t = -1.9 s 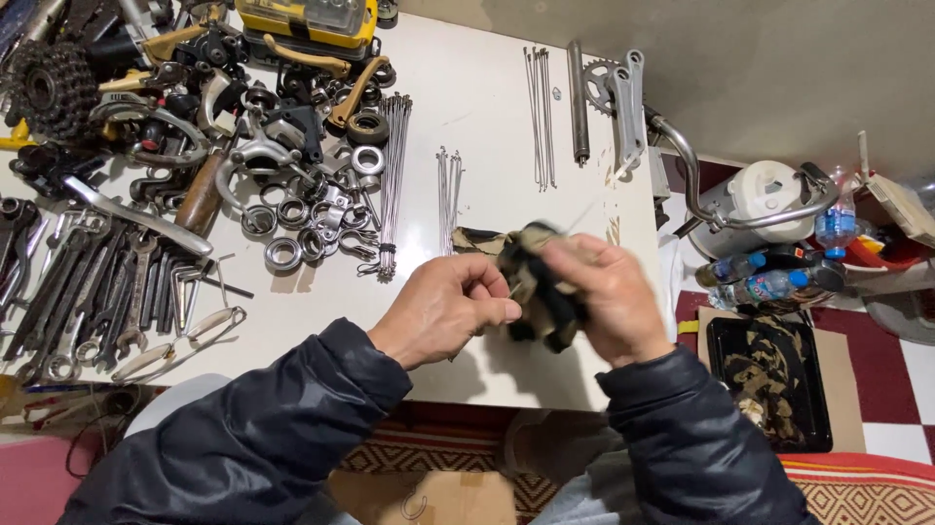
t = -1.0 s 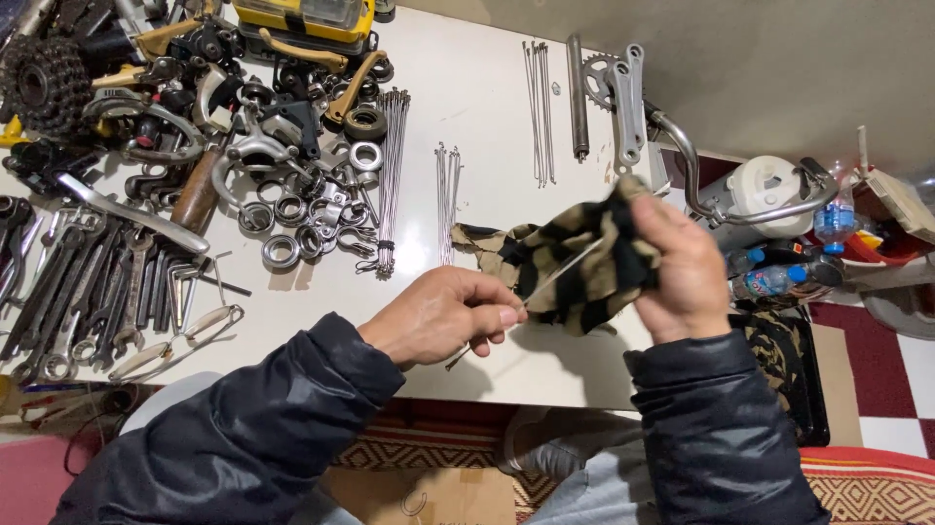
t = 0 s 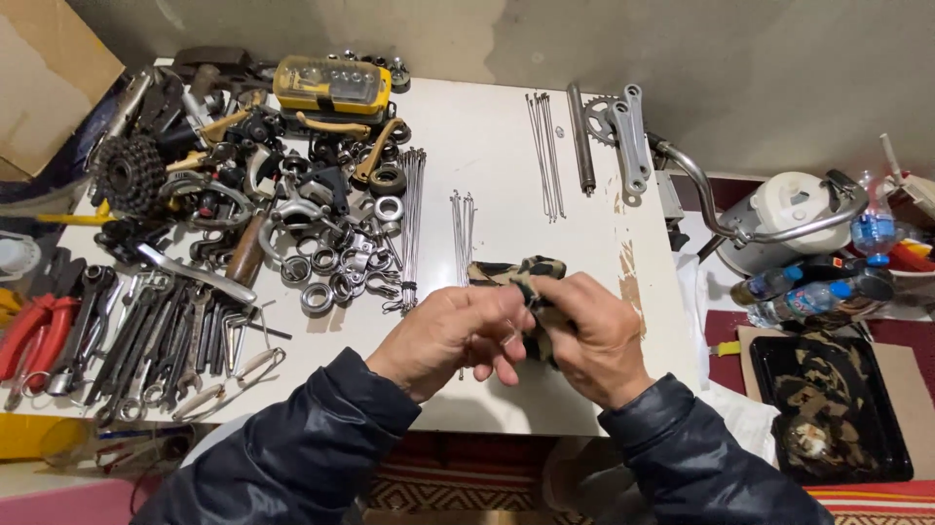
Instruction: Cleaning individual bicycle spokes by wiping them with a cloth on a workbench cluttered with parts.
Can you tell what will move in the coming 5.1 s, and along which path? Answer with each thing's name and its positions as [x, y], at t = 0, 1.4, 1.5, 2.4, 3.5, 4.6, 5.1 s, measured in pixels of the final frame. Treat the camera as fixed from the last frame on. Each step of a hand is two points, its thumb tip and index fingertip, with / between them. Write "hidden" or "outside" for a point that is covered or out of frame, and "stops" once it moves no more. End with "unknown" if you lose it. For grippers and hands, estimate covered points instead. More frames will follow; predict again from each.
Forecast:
black and tan patterned cloth: [526, 289] [599, 285] [558, 300] [597, 278] [555, 294] [538, 277] [545, 265]
thin silver bicycle spoke: [511, 335] [553, 285] [527, 329] [556, 307] [531, 280] [548, 266] [531, 302]
left hand: [518, 300]/[531, 324] [529, 328]/[539, 336] [525, 319]/[534, 325] [509, 355]/[518, 363] [505, 307]/[496, 316] [512, 300]/[516, 315] [515, 311]/[515, 323]
right hand: [548, 305]/[528, 286] [630, 277]/[643, 255] [565, 300]/[562, 279] [634, 235]/[631, 232] [567, 265]/[564, 241] [555, 256]/[539, 251] [562, 249]/[557, 248]

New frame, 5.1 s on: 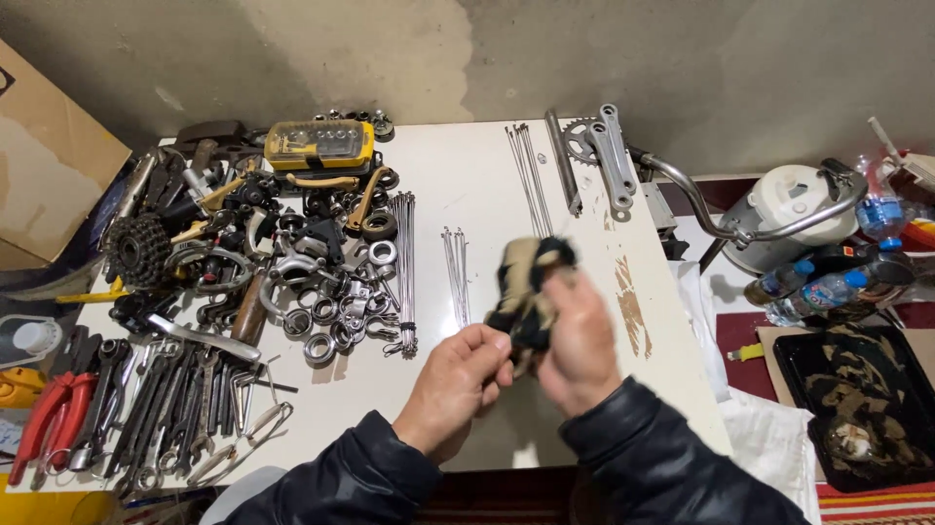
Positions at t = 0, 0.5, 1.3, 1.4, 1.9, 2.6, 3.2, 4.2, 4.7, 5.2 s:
black and tan patterned cloth: [527, 295] [554, 281] [545, 296] [563, 284] [518, 323] [519, 318] [555, 290] [530, 315] [568, 292] [543, 308]
thin silver bicycle spoke: [519, 332] [544, 308] [533, 308] [546, 304] [527, 277] [527, 276] [544, 320] [522, 310] [552, 328] [533, 322]
left hand: [506, 343]/[507, 356] [512, 351]/[514, 365] [509, 344]/[521, 352] [509, 350]/[522, 358] [497, 328]/[502, 327] [499, 335]/[506, 334] [518, 374]/[528, 370] [514, 354]/[510, 349] [525, 387]/[525, 387] [516, 379]/[505, 369]
right hand: [542, 277]/[537, 276] [595, 236]/[579, 230] [568, 259]/[558, 254] [601, 237]/[587, 229] [518, 294]/[513, 275] [516, 295]/[517, 273] [576, 247]/[573, 234] [525, 292]/[528, 273] [606, 245]/[608, 227] [553, 273]/[557, 252]

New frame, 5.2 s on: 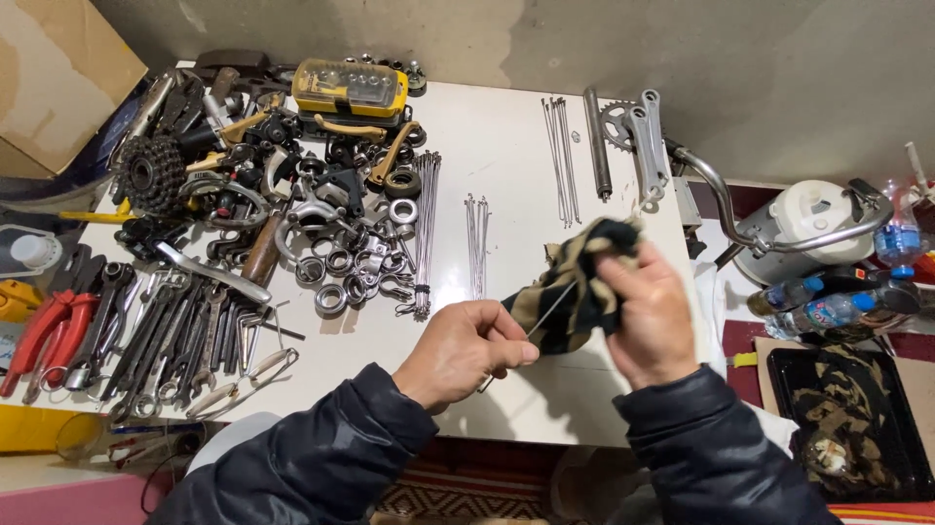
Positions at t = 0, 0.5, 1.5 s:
black and tan patterned cloth: [576, 286] [601, 274] [593, 278]
left hand: [534, 353]/[522, 343] [540, 370]/[532, 356] [530, 362]/[537, 366]
right hand: [592, 251]/[598, 231] [644, 233]/[648, 217] [636, 241]/[636, 219]

